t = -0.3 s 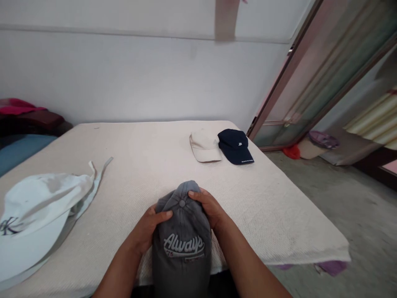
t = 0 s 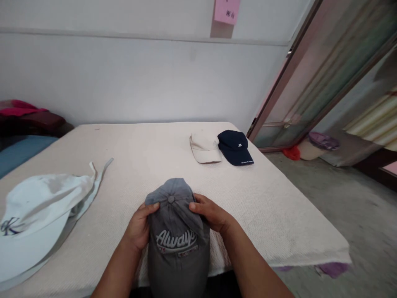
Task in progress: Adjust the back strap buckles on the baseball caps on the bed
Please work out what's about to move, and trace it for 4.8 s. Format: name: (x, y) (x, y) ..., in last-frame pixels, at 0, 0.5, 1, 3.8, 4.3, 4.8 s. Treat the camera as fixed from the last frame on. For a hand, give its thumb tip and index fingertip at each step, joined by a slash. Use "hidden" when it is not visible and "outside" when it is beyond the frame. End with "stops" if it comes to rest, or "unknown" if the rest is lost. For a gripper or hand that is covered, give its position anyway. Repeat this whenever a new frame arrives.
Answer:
gray baseball cap with Always lettering: (177, 236) (158, 235) (129, 211) (11, 233) (18, 221) (31, 199)
left hand: (161, 205)/(164, 194) (152, 197)/(162, 189) (154, 217)/(159, 212) outside unknown
right hand: (189, 205)/(179, 201) (194, 187)/(188, 181) (197, 180)/(195, 177) (174, 206)/(172, 204) (173, 209)/(171, 207) (194, 197)/(192, 195)

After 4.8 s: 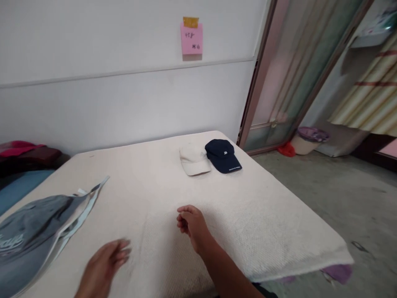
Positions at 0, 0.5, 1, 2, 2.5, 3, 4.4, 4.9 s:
beige baseball cap: (194, 159) (194, 159) (183, 178) (170, 247) (157, 261) (155, 258) (165, 274) (169, 284)
left hand: (132, 236)/(133, 234) (192, 172)/(193, 171) (175, 197)/(172, 193) (129, 249)/(134, 246) (130, 229)/(137, 222) (131, 236)/(130, 217) (147, 229)/(149, 230) (156, 231)/(159, 231)
right hand: (181, 214)/(180, 212) (205, 210)/(202, 206) (209, 199)/(207, 201) (190, 205)/(187, 204) (177, 214)/(174, 213) (176, 227)/(170, 218) (179, 219)/(176, 221) (159, 225)/(161, 226)

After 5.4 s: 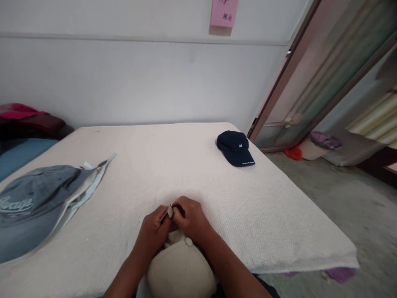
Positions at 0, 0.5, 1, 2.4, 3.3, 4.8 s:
beige baseball cap: (181, 267) (180, 263) (178, 259) (166, 241) (154, 226) (136, 175)
left hand: (171, 214)/(174, 218) (171, 212)/(174, 214) (169, 213)/(174, 206) (145, 199)/(157, 198) (128, 210)/(130, 209) (117, 199)/(123, 199)
right hand: (178, 210)/(177, 213) (182, 201)/(178, 206) (179, 205)/(183, 216) (191, 202)/(183, 199) (194, 198)/(178, 198) (185, 194)/(180, 198)

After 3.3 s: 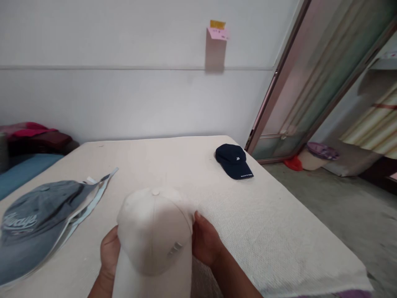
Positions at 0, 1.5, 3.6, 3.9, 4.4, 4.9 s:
beige baseball cap: (155, 242) (140, 190) (30, 228) stops
left hand: (129, 226)/(132, 225) (120, 214)/(125, 214) unknown
right hand: (194, 213)/(178, 213) (185, 208)/(180, 212) (204, 219)/(202, 218) (233, 210)/(231, 207) (248, 217)/(245, 213) (255, 219)/(252, 214)

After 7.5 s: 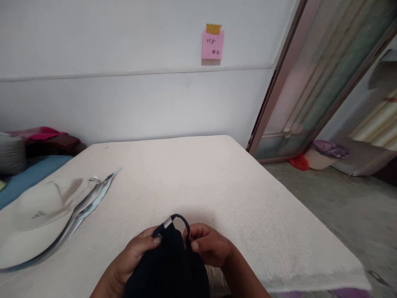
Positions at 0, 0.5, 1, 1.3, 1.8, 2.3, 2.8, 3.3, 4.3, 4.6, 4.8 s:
navy baseball cap: (167, 267) (171, 263) (172, 260) (165, 262) (171, 269) (174, 272) (177, 267) (166, 258) (186, 233) (137, 206) (90, 172)
left hand: (163, 239)/(171, 232) (161, 224)/(168, 225) (163, 222)/(165, 216) (162, 219)/(165, 215) (170, 220)/(172, 223) (173, 227)/(175, 230) (173, 226)/(178, 220) (148, 215)/(151, 212) (162, 252)/(173, 234) (111, 215)/(114, 203) (54, 188)/(62, 178)
right hand: (192, 246)/(186, 245) (187, 223)/(182, 223) (197, 203)/(192, 203) (176, 234)/(170, 235) (177, 221)/(174, 219) (179, 220)/(174, 218) (180, 213)/(178, 224) (192, 203)/(187, 212) (209, 197)/(209, 194) (196, 197)/(194, 195) (189, 201)/(188, 198)

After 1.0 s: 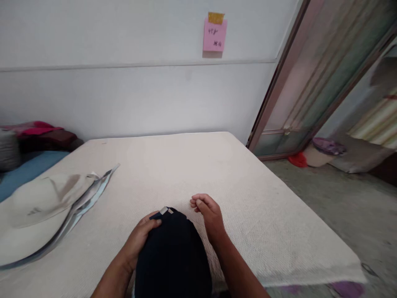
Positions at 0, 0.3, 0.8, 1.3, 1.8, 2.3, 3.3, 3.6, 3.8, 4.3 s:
navy baseball cap: (172, 257) (166, 258) (172, 265) (175, 268) (178, 264) (167, 254) (186, 229) (136, 204) (86, 168) hidden
left hand: (163, 219)/(166, 213) (162, 216)/(166, 211) (171, 217)/(172, 220) (173, 223)/(176, 227) (174, 223)/(178, 217) (148, 212)/(151, 209) (162, 249)/(174, 231) (110, 212)/(113, 200) (49, 185)/(58, 175) unknown
right hand: (198, 200)/(193, 199) (177, 232)/(170, 232) (178, 218)/(174, 216) (180, 217)/(174, 215) (181, 210)/(178, 221) (193, 200)/(187, 209) (210, 194)/(209, 191) (196, 194)/(195, 192) (190, 198)/(189, 195) (184, 204)/(183, 202)

